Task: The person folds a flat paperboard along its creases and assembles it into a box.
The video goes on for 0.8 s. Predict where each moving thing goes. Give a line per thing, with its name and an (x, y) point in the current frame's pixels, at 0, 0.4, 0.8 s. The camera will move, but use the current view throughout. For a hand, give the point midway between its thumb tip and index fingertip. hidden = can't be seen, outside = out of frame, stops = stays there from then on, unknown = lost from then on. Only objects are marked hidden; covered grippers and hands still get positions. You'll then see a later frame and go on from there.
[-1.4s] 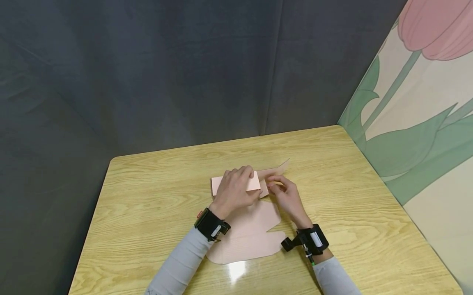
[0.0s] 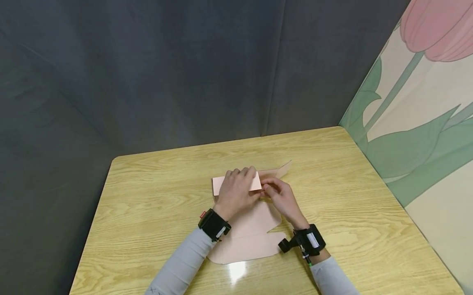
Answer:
right hand: (268, 185) (272, 184) (285, 170)

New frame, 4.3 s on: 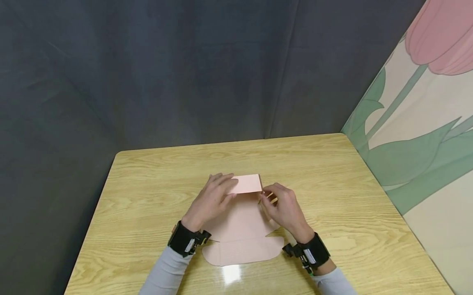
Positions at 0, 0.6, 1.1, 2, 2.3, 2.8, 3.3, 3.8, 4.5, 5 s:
right hand: (266, 196) (265, 197) (260, 192) (253, 186) (255, 185) (261, 186) (262, 186) (262, 187) (262, 187) (263, 180)

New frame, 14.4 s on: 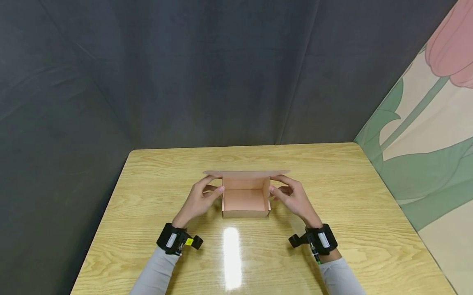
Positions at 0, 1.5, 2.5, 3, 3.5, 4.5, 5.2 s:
left hand: (228, 182) (228, 196) (233, 201) (229, 194) (229, 189) (231, 193) (232, 194)
right hand: (274, 183) (276, 197) (273, 204) (274, 195) (273, 191) (268, 195) (267, 195)

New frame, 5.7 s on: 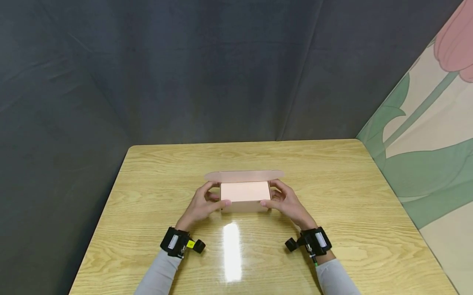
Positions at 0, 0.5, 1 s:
left hand: (232, 192) (231, 191) (216, 173)
right hand: (267, 193) (268, 193) (287, 171)

